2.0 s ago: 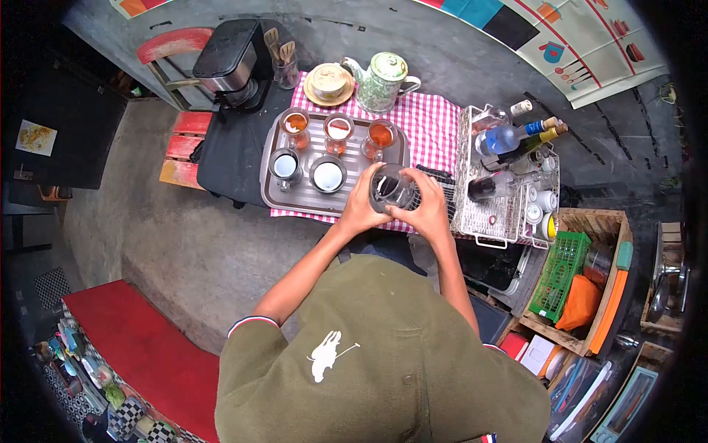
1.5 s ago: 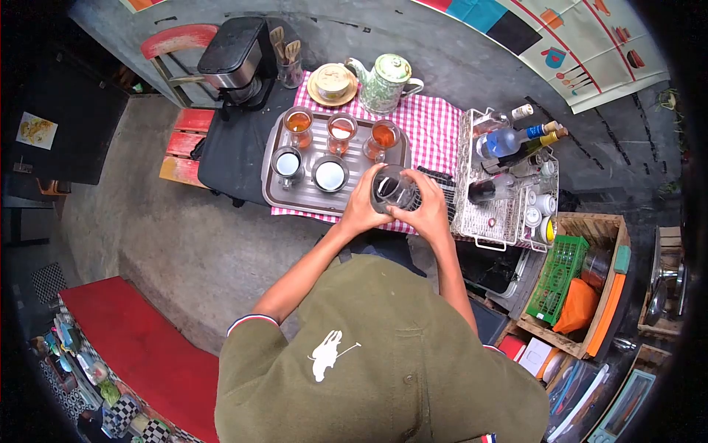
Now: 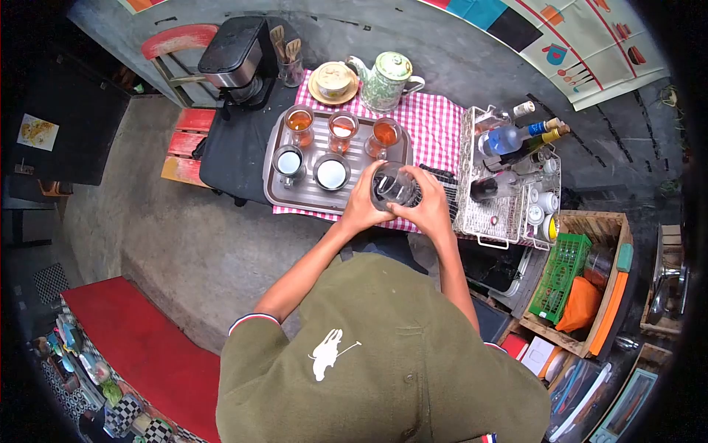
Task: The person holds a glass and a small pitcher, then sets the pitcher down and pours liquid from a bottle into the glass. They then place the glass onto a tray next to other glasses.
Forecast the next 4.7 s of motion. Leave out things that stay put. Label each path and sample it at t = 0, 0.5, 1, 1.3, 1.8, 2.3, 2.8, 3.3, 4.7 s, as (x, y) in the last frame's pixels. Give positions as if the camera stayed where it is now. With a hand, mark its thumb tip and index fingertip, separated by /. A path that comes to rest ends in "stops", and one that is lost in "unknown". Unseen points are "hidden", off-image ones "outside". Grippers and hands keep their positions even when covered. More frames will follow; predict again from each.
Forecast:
small clear glass pitcher: (398, 187) (398, 187) (400, 187) (401, 187) (401, 186) (403, 185) (403, 183) (409, 182) (419, 193)
right hand: (393, 206)/(403, 171) (393, 207)/(403, 171) (395, 207)/(406, 172) (395, 208)/(407, 173) (394, 205)/(404, 172) (396, 205)/(406, 170) (394, 200)/(408, 170) (399, 197)/(420, 187) (405, 205)/(422, 183)

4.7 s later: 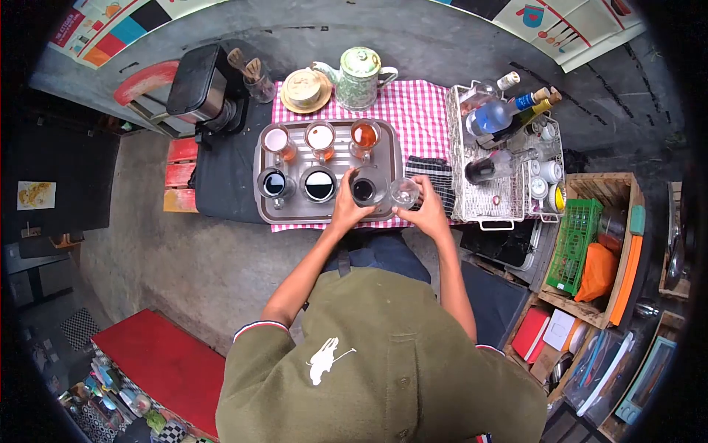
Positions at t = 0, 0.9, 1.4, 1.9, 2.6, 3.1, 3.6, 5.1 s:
small clear glass pitcher: (406, 194) (404, 192) (403, 193) (407, 195) (412, 194) (426, 192) (466, 177) (480, 154)
left hand: (377, 205)/(351, 167) (374, 200)/(347, 166) (376, 202)/(359, 164) (373, 201)/(358, 165) (380, 209)/(372, 178) (424, 213)/(418, 171) (470, 195)/(456, 160) (485, 170)/(481, 140)
right hand: (394, 209)/(409, 182) (395, 207)/(412, 181) (395, 209)/(412, 183) (397, 212)/(415, 184) (400, 210)/(419, 184) (414, 208)/(431, 179) (468, 197)/(478, 164) (482, 173)/(506, 150)

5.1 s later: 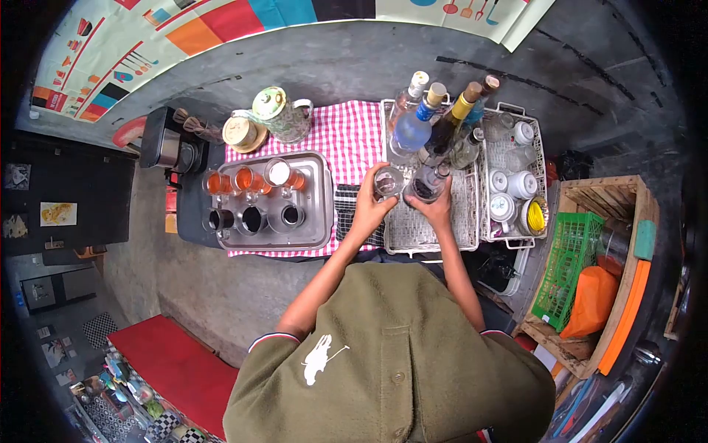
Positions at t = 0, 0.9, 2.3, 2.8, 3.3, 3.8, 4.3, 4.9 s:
clear bottle of dark liquid: (427, 184) (432, 198) (433, 217) (430, 222) stops
right hand: (407, 199)/(440, 168) (416, 216)/(432, 180) (432, 242)/(430, 207) (425, 247)/(426, 213) (425, 245)/(427, 213) (427, 244)/(427, 211) (428, 245)/(428, 214) (427, 246)/(424, 217)

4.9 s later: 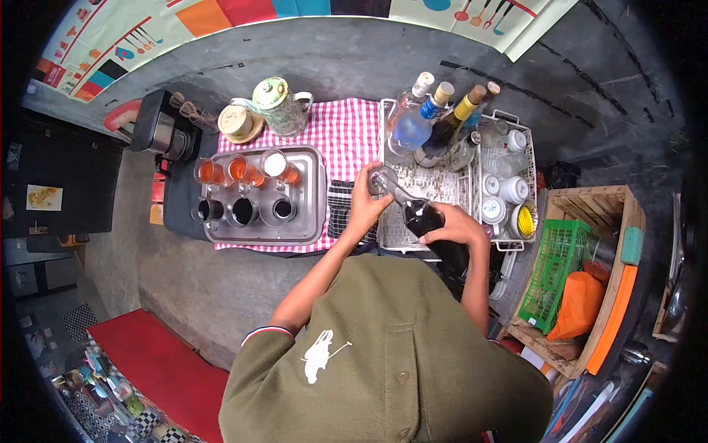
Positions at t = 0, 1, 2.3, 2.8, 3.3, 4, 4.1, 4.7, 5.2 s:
small clear glass pitcher: (382, 182) (382, 182) (380, 181) (381, 182) (380, 181) (383, 182) (383, 182) (382, 170) (369, 167)
clear bottle of dark liquid: (426, 220) (426, 219) (425, 219) (426, 218) (426, 218) (427, 218) (427, 218) (427, 215) (425, 196)
left hand: (389, 196)/(378, 164) (389, 196)/(379, 166) (391, 194)/(378, 165) (389, 196)/(378, 165) (390, 196)/(378, 165) (391, 195)/(380, 165) (390, 195)/(380, 165) (398, 184)/(383, 153) (385, 179)/(367, 151)
right hand: (424, 242)/(421, 215) (424, 242)/(421, 218) (423, 241)/(420, 215) (424, 241)/(421, 215) (422, 241)/(420, 216) (423, 242)/(422, 218) (423, 240)/(421, 217) (423, 237)/(414, 200) (416, 213)/(422, 176)

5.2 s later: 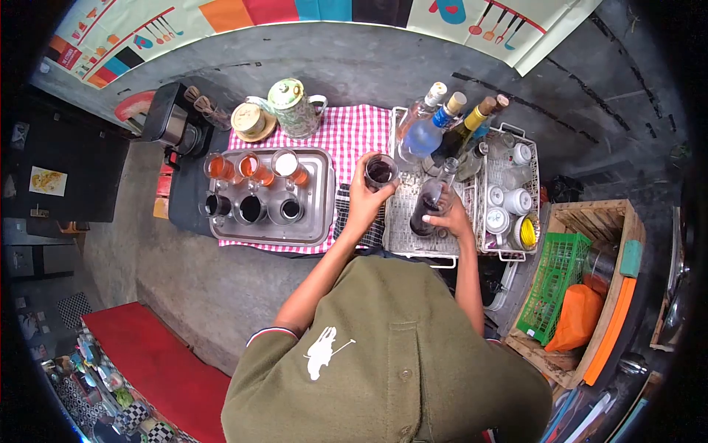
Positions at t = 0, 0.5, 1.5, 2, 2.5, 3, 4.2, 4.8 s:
small clear glass pitcher: (381, 171) (375, 175) (364, 179) (370, 188) (347, 197) (298, 219) (306, 225) (311, 222)
left hand: (396, 184)/(379, 155) (391, 187)/(373, 158) (382, 192)/(365, 162) (386, 202)/(373, 170) (364, 214)/(353, 179) (305, 240)/(302, 200) (287, 237)/(271, 198) (297, 228)/(282, 188)
right hand: (424, 218)/(430, 183) (412, 213)/(431, 180) (416, 225)/(434, 187) (433, 223)/(453, 189) (392, 266)/(397, 237) (305, 242)/(312, 202) (293, 234)/(311, 211) (297, 232)/(316, 209)

